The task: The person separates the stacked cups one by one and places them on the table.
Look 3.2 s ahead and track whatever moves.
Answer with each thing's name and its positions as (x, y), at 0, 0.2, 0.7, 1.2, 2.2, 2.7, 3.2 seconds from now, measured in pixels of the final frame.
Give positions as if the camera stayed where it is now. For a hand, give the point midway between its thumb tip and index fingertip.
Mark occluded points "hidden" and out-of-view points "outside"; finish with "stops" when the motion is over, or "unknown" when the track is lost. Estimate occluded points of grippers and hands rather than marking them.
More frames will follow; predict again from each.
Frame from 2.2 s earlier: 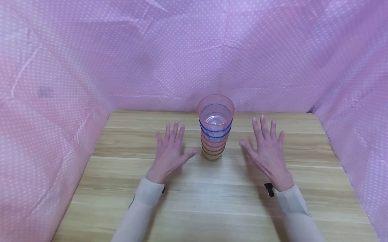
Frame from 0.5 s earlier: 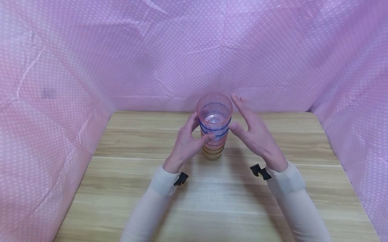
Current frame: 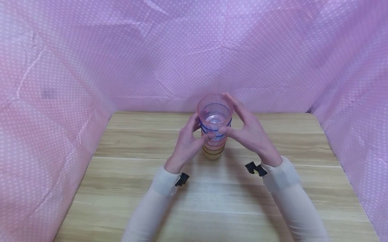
pink translucent plastic cup: (215, 114) (216, 114) (215, 114) (217, 113) (228, 99) (248, 94) (257, 105)
right hand: (220, 111) (218, 112) (217, 112) (219, 110) (233, 97) (255, 95) (265, 104)

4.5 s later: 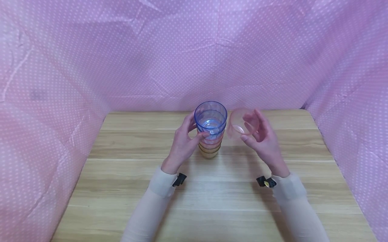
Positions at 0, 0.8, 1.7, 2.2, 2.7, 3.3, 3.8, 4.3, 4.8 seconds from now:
pink translucent plastic cup: (243, 124) (237, 127) (235, 132) (235, 135) (236, 134) (231, 135) stops
right hand: (248, 124) (239, 131) (237, 133) (237, 134) (237, 134) (239, 133) (244, 126) (232, 120) (221, 118)

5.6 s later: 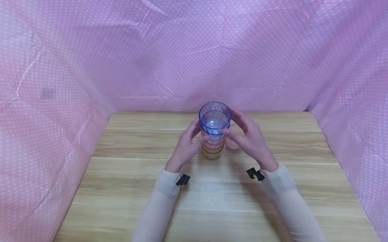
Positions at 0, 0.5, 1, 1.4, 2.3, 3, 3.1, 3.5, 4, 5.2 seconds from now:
blue translucent plastic cup: (215, 120) (215, 120) (215, 120) (215, 120) (215, 119) (217, 116) (217, 114) (218, 111) (224, 106) (249, 107)
right hand: (224, 119) (220, 118) (217, 120) (217, 119) (218, 118) (217, 115) (217, 114) (220, 110) (227, 105) (252, 107)

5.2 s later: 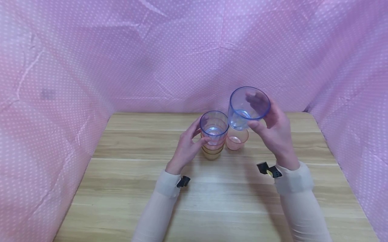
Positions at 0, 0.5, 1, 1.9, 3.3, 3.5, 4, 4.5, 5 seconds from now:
blue translucent plastic cup: (248, 108) (255, 109) (261, 110) (268, 115) (270, 121) (270, 123) (270, 126) (268, 128) (265, 130)
right hand: (251, 107) (258, 107) (264, 108) (272, 114) (274, 122) (274, 123) (274, 126) (273, 127) (268, 130)

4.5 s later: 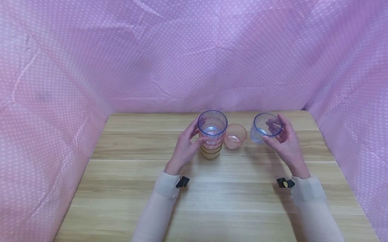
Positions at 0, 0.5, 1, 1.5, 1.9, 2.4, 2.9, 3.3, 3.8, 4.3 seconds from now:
blue translucent plastic cup: (266, 128) (263, 130) (261, 132) (258, 135) stops
right hand: (271, 126) (266, 130) (264, 132) (262, 134) (262, 135) (263, 136) (271, 129) (268, 127) (246, 126) (227, 127)

